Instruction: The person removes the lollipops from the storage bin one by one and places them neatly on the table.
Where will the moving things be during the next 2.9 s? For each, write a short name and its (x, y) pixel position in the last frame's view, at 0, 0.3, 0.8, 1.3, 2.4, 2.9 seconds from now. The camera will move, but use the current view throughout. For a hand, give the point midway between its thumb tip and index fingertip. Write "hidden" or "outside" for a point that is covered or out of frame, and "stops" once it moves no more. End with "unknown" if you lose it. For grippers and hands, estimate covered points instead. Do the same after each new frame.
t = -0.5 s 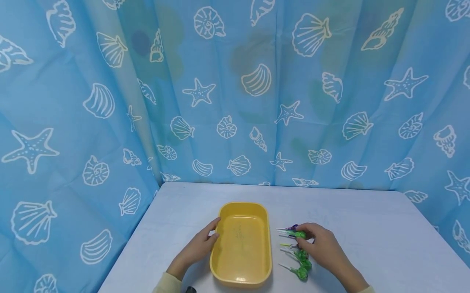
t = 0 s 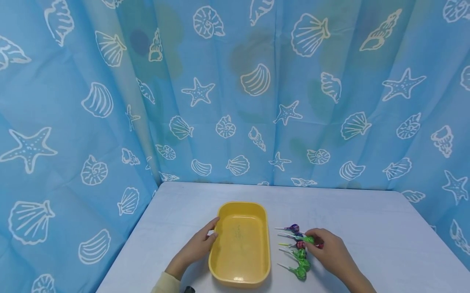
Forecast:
green lollipop: (305, 239) (308, 241) (315, 247) (321, 253) (324, 258) (324, 258)
right hand: (305, 236) (309, 238) (315, 243) (320, 249) (323, 254) (324, 252)

